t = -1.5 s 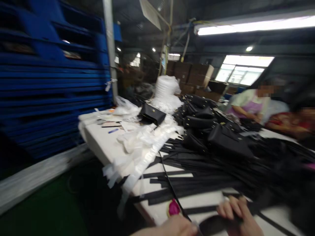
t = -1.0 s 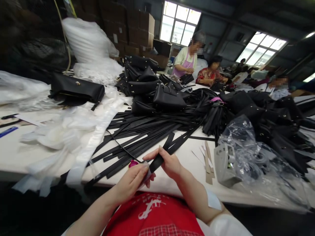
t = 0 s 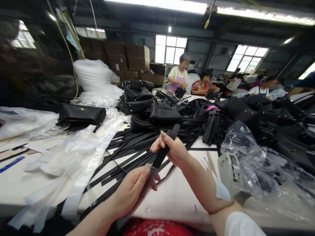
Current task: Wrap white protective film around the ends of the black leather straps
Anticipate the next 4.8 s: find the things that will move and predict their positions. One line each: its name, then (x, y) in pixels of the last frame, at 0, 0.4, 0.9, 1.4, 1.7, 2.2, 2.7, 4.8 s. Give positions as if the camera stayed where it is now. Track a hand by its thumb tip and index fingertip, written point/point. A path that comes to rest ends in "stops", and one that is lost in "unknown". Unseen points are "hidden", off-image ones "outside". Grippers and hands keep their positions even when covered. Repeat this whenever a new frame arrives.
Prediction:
black leather strap: (160, 157) (156, 126) (159, 110) (161, 114) (162, 125) (156, 132) (145, 155) hidden
translucent white film sleeve: (145, 188) (139, 168) (145, 147) (148, 147) (151, 150) (147, 152) (144, 160) hidden
left hand: (151, 170)/(158, 181) (150, 129)/(158, 140) (154, 102)/(163, 123) (159, 102)/(167, 121) (165, 109)/(172, 126) (162, 100)/(169, 118) (154, 113)/(161, 120) unknown
right hand: (163, 131)/(164, 147) (150, 89)/(152, 108) (151, 77)/(149, 103) (160, 73)/(148, 80) (196, 35)/(181, 44) (171, 57)/(165, 72) (167, 75)/(159, 90) (137, 113)/(138, 117)

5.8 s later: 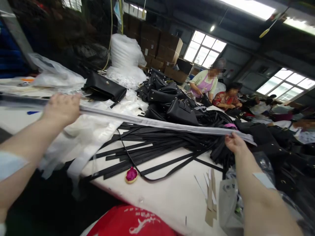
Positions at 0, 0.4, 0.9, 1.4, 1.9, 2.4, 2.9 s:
black leather strap: (140, 121) (149, 130) stops
translucent white film sleeve: (140, 121) (149, 130) stops
translucent white film sleeve: hidden hidden hidden hidden (77, 168) (66, 190) (81, 197)
right hand: (233, 130)/(227, 133) (186, 147)/(185, 147) (129, 194)/(128, 177) (104, 155)/(103, 149) (96, 159)/(97, 160) (76, 183)/(81, 183) (107, 150)/(104, 151)

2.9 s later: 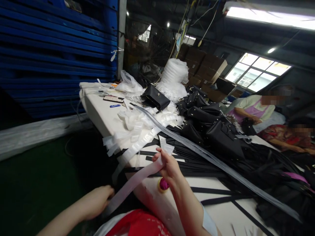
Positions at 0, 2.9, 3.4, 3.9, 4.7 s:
translucent white film sleeve: (135, 180) (176, 191) hidden hidden (179, 190)
left hand: (121, 189)/(121, 191) (176, 206)/(169, 214) unknown
right hand: (161, 150)/(157, 150) (183, 186)/(182, 188) unknown

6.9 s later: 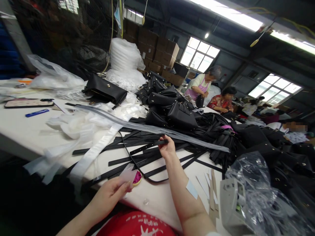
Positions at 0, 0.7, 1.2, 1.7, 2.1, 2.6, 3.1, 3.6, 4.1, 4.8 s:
translucent white film sleeve: (127, 176) (124, 175) (129, 182) (125, 188) (129, 194) (135, 189) (138, 183) (138, 183) (134, 185) (126, 212)
black leather strap: (162, 142) (163, 140) (158, 157) (157, 158) (157, 162) (157, 165) (159, 166) (159, 166) (161, 166) (156, 188)
left hand: (129, 183)/(129, 193) (127, 184)/(128, 191) (131, 190)/(133, 199) (125, 199)/(130, 212) (133, 198)/(138, 209) (135, 193)/(141, 199) (139, 184)/(144, 193) (141, 185)/(145, 193) (140, 179)/(141, 189) (134, 195)/(136, 206)
right hand: (165, 136)/(164, 137) (167, 129)/(166, 130) (168, 147)/(167, 148) (166, 149)/(165, 150) (165, 149)/(164, 151) (164, 153)/(164, 155) (165, 157)/(163, 159) (163, 158)/(158, 161) (168, 157)/(165, 158) (156, 179)/(154, 181)

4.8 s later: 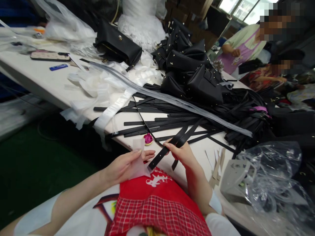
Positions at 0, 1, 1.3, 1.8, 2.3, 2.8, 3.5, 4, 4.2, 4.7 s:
translucent white film sleeve: (137, 163) (155, 146) (159, 144) (157, 143) (162, 143) (164, 146) (155, 151) (153, 154) stops
black leather strap: (165, 151) (172, 149) (174, 149) (185, 145) (181, 137) (180, 139) (188, 149) (195, 141) (195, 141) (193, 137)
left hand: (144, 152)/(146, 160) (160, 144)/(162, 150) (161, 143)/(162, 151) (158, 147)/(160, 154) (163, 147)/(163, 158) (167, 147)/(166, 157) (166, 147)/(164, 151) (164, 152)/(159, 153) stops
right hand: (166, 143)/(164, 145) (164, 146)/(163, 144) (168, 144)/(168, 146) (192, 130)/(187, 130) (190, 127)/(187, 125) (183, 130)/(179, 128) (198, 134)/(186, 141) (239, 136)/(211, 132) (241, 137)/(212, 133) (237, 134)/(209, 130)

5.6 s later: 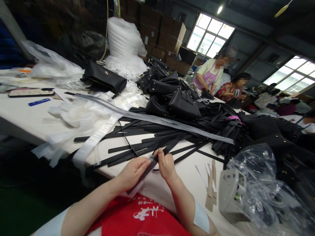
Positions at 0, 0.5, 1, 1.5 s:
translucent white film sleeve: (143, 177) (140, 179) (147, 169) (141, 172)
black leather strap: (156, 159) (156, 160) (150, 166) (155, 163)
left hand: (151, 162)/(150, 172) (151, 162)/(152, 160) (150, 159)/(146, 171) (144, 165)/(140, 178)
right hand: (161, 148)/(156, 158) (162, 147)/(161, 152) (153, 153)/(145, 155) (167, 145)/(159, 151)

